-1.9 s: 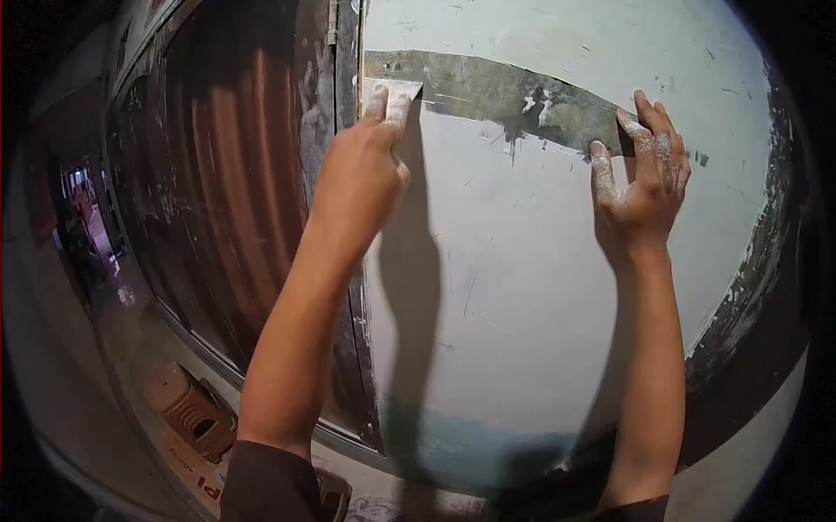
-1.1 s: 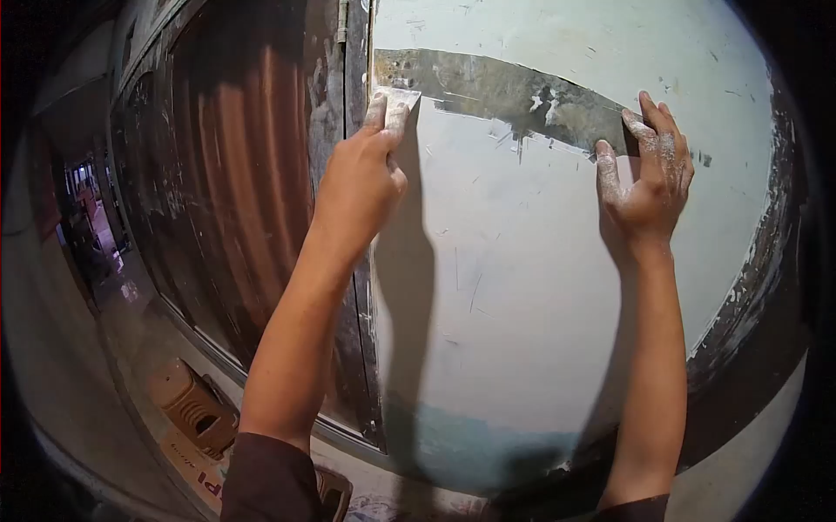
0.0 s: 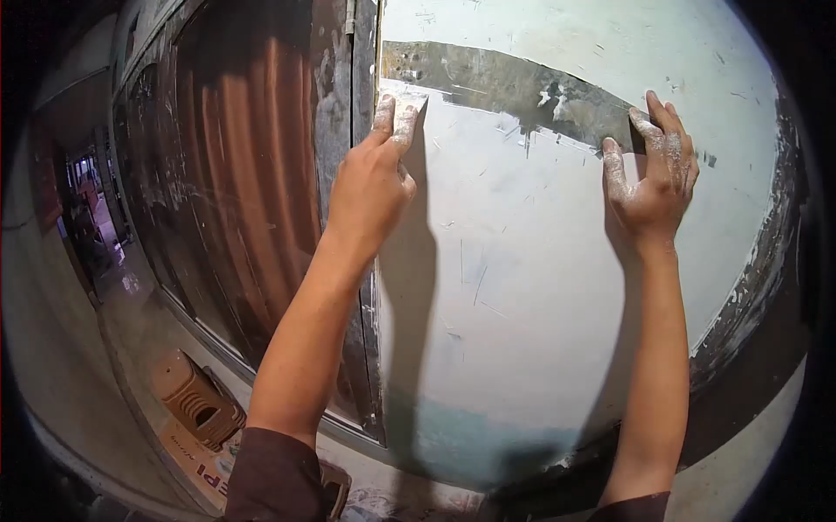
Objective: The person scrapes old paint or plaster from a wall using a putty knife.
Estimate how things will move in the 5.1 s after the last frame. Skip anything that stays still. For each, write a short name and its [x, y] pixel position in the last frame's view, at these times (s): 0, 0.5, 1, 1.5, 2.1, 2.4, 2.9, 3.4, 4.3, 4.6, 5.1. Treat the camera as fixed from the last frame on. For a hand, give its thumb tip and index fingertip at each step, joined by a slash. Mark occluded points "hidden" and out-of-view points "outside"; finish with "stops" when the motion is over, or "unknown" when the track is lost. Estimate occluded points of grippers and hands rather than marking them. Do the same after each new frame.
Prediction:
putty knife with yellow handle: [398, 114] [400, 110] [399, 109] [395, 105] [391, 92] [395, 113] [396, 111] [403, 116] [426, 103] [429, 132] [433, 115]
left hand: [384, 169]/[408, 115] [381, 165]/[406, 115] [380, 167]/[403, 115] [385, 158]/[395, 137] [382, 148]/[394, 119] [390, 171]/[395, 144] [381, 173]/[402, 131] [390, 172]/[407, 136] [414, 168]/[424, 134] [417, 191]/[427, 164] [420, 178]/[431, 147]

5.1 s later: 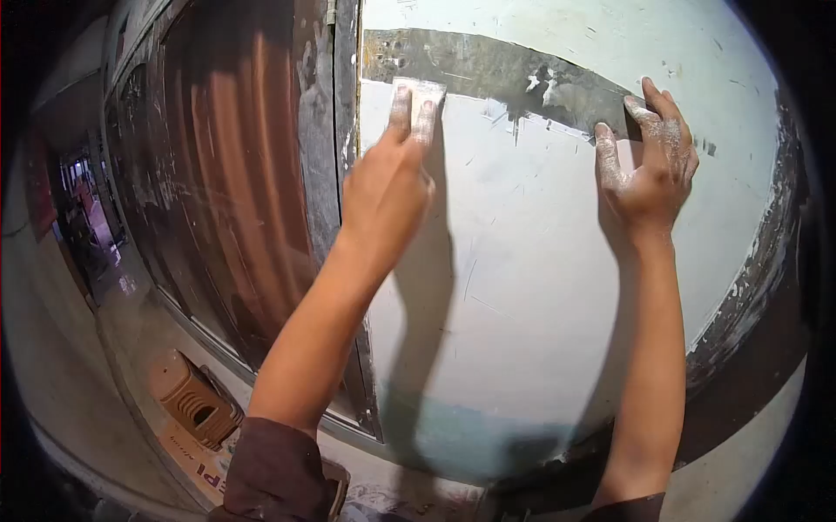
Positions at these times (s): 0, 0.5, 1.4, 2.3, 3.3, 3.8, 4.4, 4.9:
putty knife with yellow handle: [417, 103] [424, 96] [439, 125] [458, 112] [477, 119] [478, 152] [488, 134] [496, 128]
left hand: [404, 169]/[416, 137] [406, 166]/[419, 131] [422, 189]/[438, 155] [436, 187]/[454, 150] [456, 193]/[479, 145] [455, 222]/[488, 161] [468, 206]/[495, 157] [477, 189]/[505, 136]
right hand: [606, 129]/[625, 103] [605, 129]/[625, 104] [607, 130]/[624, 104] [606, 132]/[628, 105] [608, 132]/[626, 109] [608, 131]/[625, 109] [642, 145]/[653, 99] unknown

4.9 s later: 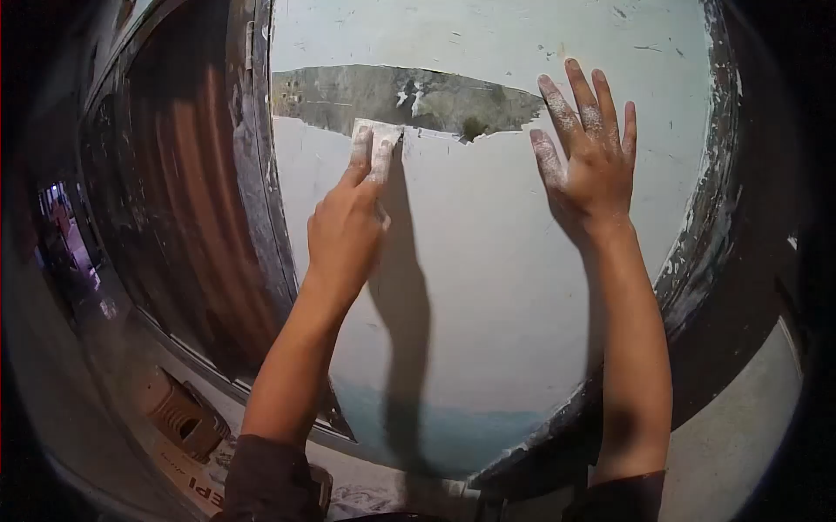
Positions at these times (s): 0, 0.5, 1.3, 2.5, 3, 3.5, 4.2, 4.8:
putty knife with yellow handle: [376, 144] [382, 153] [394, 167] [406, 154] [408, 159] [407, 169] [411, 173] [416, 181]
left hand: [363, 199]/[385, 149] [373, 208]/[388, 174] [388, 222]/[408, 174] [391, 211]/[415, 161] [402, 219]/[423, 174] [405, 229]/[417, 203] [399, 230]/[422, 180] [404, 232]/[426, 193]

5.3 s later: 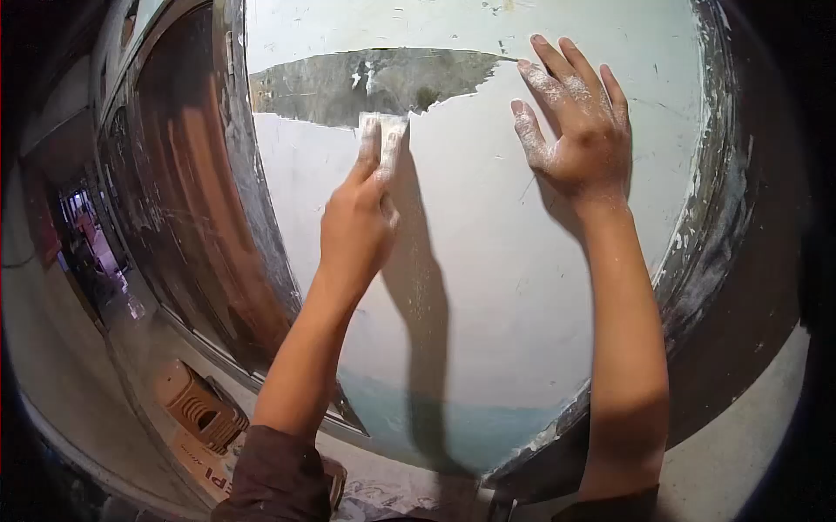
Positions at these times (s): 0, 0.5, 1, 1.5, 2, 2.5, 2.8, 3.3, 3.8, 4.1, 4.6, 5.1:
putty knife with yellow handle: [383, 136] [389, 128] [400, 142] [412, 112] [418, 128] [429, 104] [438, 95] [439, 122] [447, 94] [453, 90] [455, 98] [472, 80]
left hand: [374, 200]/[397, 146] [382, 188]/[401, 135] [391, 197]/[411, 157] [401, 171]/[424, 120] [414, 184]/[441, 125] [412, 169]/[440, 118] [428, 158]/[451, 89] [422, 181]/[451, 124] [430, 164]/[462, 102] [437, 155]/[467, 92] [439, 160]/[471, 103] [450, 140]/[483, 92]
right hand: [525, 104]/[523, 71] [526, 104]/[524, 71] [534, 95]/[535, 49] [545, 91]/[557, 47] unknown

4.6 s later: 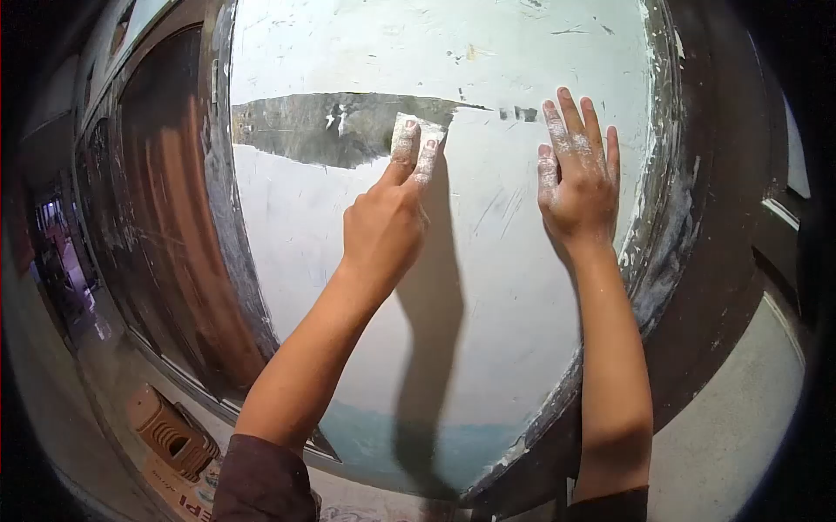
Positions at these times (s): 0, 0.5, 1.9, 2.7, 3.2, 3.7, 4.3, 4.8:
putty knife with yellow handle: [418, 141] [433, 124] [428, 136] [398, 197] [348, 203] [322, 184] [481, 178] [518, 189]
left hand: [401, 197]/[432, 146] [412, 179]/[443, 135] [415, 199]/[435, 143] [378, 249]/[407, 196] [339, 255]/[353, 200] [307, 183]/[311, 163] [360, 176]/[369, 155] [371, 152]/[361, 108]
right hand: [548, 149]/[545, 106] [548, 150]/[548, 107] [551, 152]/[546, 111] [555, 152]/[549, 110] [556, 152]/[548, 111] [539, 166]/[542, 134] [468, 247]/[493, 204] [511, 238]/[514, 224]

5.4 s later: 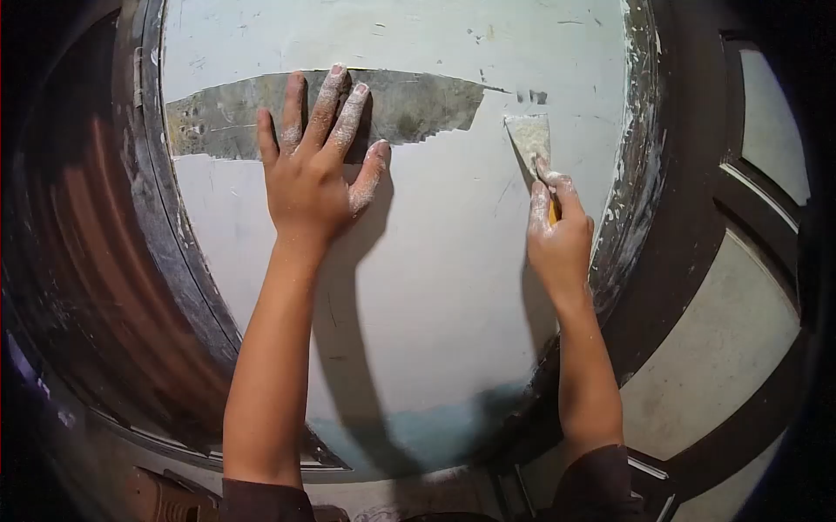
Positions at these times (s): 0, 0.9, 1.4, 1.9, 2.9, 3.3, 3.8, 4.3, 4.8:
putty knife with yellow handle: [533, 147] [531, 167] [524, 139] [520, 162] [516, 147] [510, 144] [508, 139] [510, 126] [507, 148]
left hand: [377, 142]/[365, 90] [374, 141]/[365, 91] [369, 142]/[362, 90] [360, 147]/[356, 94] [376, 165]/[382, 118] [397, 163]/[393, 119] stops
right hand: [541, 190]/[538, 172] [529, 219]/[534, 181] [520, 197]/[520, 173] [516, 215]/[518, 168] [512, 202]/[508, 180] [506, 196]/[503, 189] [505, 185]/[501, 186] [509, 181]/[505, 176] [504, 200]/[503, 200]

